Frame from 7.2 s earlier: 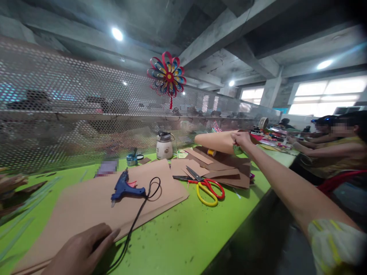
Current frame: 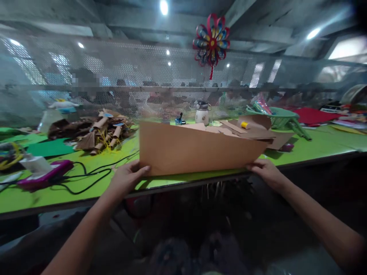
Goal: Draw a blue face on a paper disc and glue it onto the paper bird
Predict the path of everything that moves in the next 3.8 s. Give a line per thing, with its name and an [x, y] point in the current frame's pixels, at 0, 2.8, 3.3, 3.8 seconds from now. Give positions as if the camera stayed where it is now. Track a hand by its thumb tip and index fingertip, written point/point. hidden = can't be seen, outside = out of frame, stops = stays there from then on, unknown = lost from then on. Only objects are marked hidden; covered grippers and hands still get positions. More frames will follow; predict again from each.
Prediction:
large brown paper sheet: [198, 151] [181, 165] [181, 165] [184, 164]
right hand: [241, 166]/[239, 167] [227, 159]/[230, 165] stops

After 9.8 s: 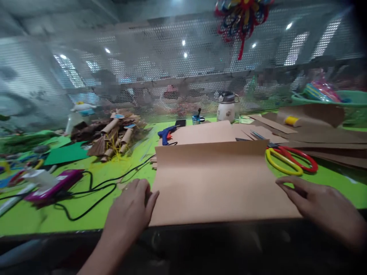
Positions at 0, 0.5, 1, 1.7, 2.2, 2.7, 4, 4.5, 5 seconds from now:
large brown paper sheet: [217, 185] [219, 184] [210, 181] [205, 179] [205, 175] [201, 173] [207, 178] [204, 177] [203, 173]
left hand: [154, 189]/[149, 198] [161, 194]/[165, 203] unknown

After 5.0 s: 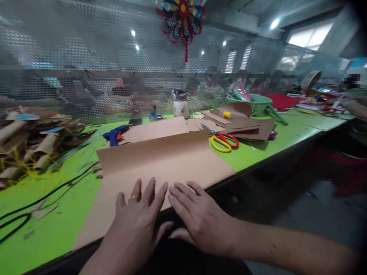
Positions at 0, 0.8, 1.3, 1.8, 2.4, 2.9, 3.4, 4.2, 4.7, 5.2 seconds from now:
large brown paper sheet: [158, 170] [159, 165] [157, 165] [159, 167] [159, 169] [168, 171] [164, 173] [158, 172] [159, 162] [160, 159]
left hand: [157, 215]/[164, 188] [160, 191]/[164, 181] [166, 195]/[165, 181] [185, 216]/[176, 192] [155, 236]/[151, 204] [112, 264]/[116, 226] [79, 268]/[94, 238] unknown
right hand: [172, 236]/[170, 197] [191, 208]/[186, 184] [181, 220]/[179, 189] [193, 210]/[185, 187] [222, 190]/[217, 173] unknown

